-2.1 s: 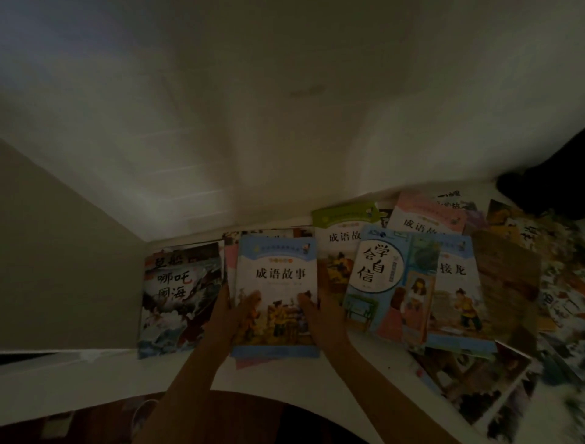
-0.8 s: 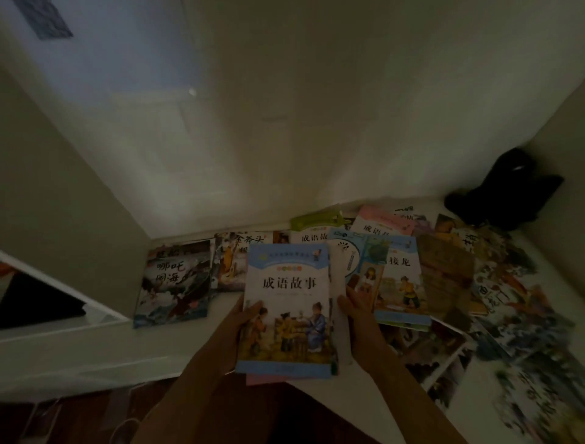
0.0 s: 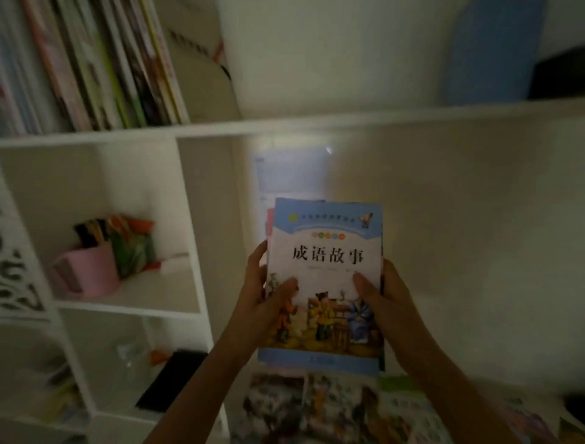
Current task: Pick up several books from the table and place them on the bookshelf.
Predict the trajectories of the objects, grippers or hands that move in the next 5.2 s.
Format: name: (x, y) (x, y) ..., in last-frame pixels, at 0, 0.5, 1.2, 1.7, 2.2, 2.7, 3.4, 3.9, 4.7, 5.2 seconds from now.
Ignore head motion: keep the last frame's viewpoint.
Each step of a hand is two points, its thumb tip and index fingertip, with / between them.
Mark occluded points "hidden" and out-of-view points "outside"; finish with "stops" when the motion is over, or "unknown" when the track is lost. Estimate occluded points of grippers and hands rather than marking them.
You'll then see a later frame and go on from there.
stack of books with blue and white cover: (324, 284) (227, 59) (213, 69) (207, 68) (194, 62) (201, 60) stops
stack of books with teal cover: (441, 441) (441, 441) (441, 441) (441, 441) (441, 441) (441, 441) outside outside outside outside
left hand: (299, 278)/(276, 241) (183, 50)/(141, 1) (196, 90)/(177, 56) (179, 110)/(152, 54) (149, 107)/(125, 62) (278, 238)/(281, 231) outside/(416, 436) outside outside outside
right hand: (355, 274)/(356, 255) (258, 43)/(258, 31) (204, 91)/(218, 66) (197, 107)/(208, 62) (158, 105)/(187, 49) (322, 221)/(321, 209) outside outside outside outside

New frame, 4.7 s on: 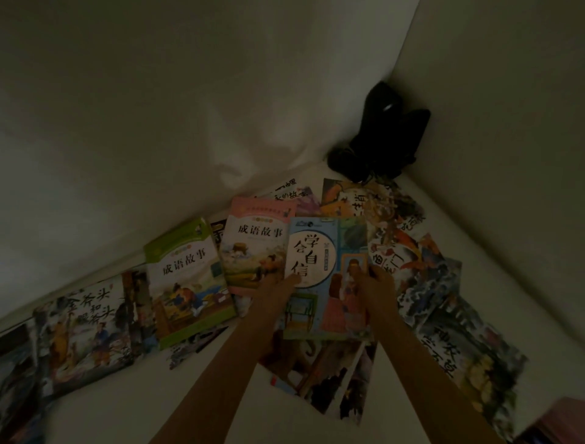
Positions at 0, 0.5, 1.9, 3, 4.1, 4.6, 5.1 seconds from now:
left hand: (299, 276)/(295, 272) (314, 261)/(297, 263) unknown

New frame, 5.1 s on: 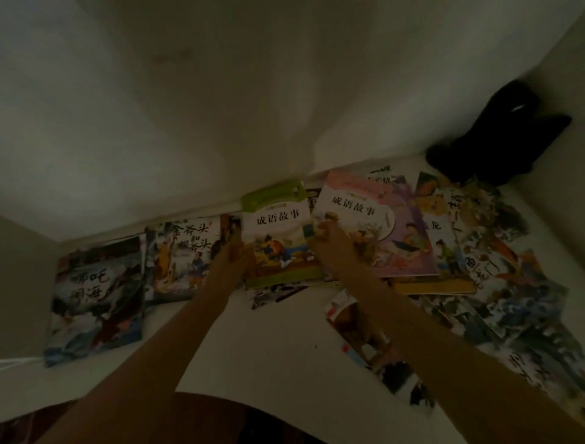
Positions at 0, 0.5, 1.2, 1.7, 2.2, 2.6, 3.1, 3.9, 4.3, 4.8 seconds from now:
stack of books with green cover: (281, 235) (330, 223) (316, 241) (322, 237) (389, 236) (380, 248) (347, 272) hidden hidden hidden
left hand: (251, 250)/(248, 245) (296, 230)/(298, 232) (310, 233)/(288, 228) (307, 224)/(306, 217) (376, 220)/(349, 223) (370, 220)/(345, 228) (321, 254)/(304, 233) unknown
right hand: (310, 242)/(315, 231) (347, 225)/(357, 217) (342, 233)/(356, 228) (333, 211)/(353, 220) (408, 218)/(411, 212) (399, 228)/(417, 219) (369, 239)/(375, 221) unknown

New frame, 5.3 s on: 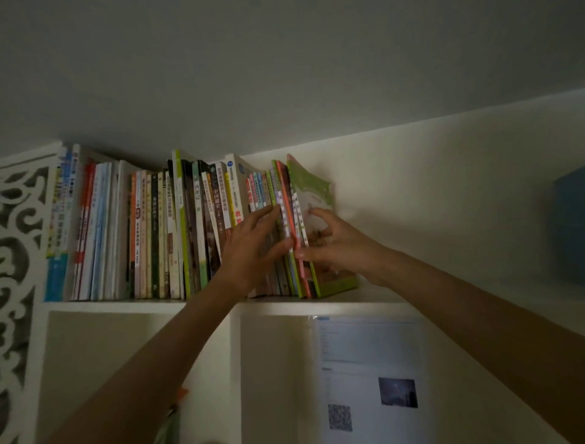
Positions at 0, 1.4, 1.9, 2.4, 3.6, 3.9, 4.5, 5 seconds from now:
stack of books with green cover: (315, 229) (308, 207) stops
left hand: (295, 239)/(282, 204) outside outside outside outside outside outside outside
right hand: (291, 255)/(307, 212) outside outside outside outside outside outside outside

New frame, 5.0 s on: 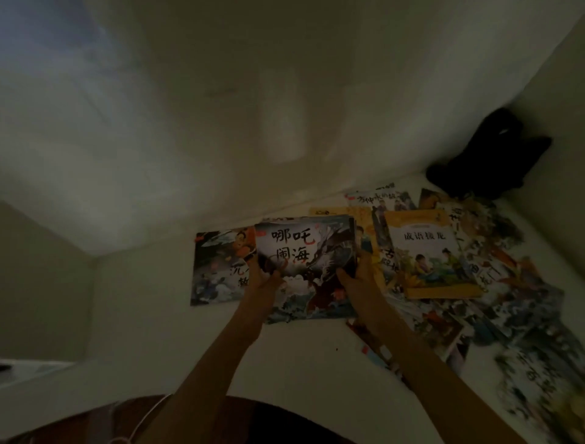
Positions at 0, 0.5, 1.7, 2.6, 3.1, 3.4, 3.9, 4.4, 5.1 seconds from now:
stack of thin picture books with dark dragon cover: (307, 269) (159, 238) hidden hidden hidden hidden hidden hidden hidden
stack of books with orange cover: (430, 254) (430, 254) (430, 254) (430, 254) (430, 254) (430, 254) (428, 253) (430, 246) (339, 255)
left hand: (281, 267)/(264, 239) (8, 285)/outside unknown
right hand: (335, 265)/(351, 244) (228, 230)/(224, 154) unknown

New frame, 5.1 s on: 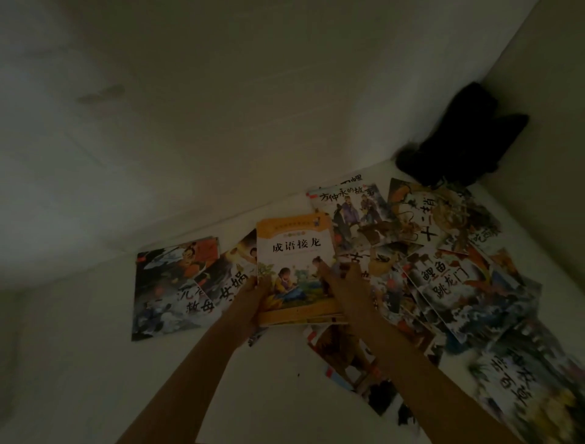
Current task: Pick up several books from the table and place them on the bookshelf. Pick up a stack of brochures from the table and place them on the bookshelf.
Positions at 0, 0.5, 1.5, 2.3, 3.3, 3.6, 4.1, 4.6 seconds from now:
stack of books with orange cover: (297, 268) (326, 292) hidden hidden hidden hidden hidden hidden
left hand: (270, 277)/(277, 279) (296, 304)/(274, 263) unknown
right hand: (307, 264)/(330, 271) (349, 306)/(366, 275) unknown

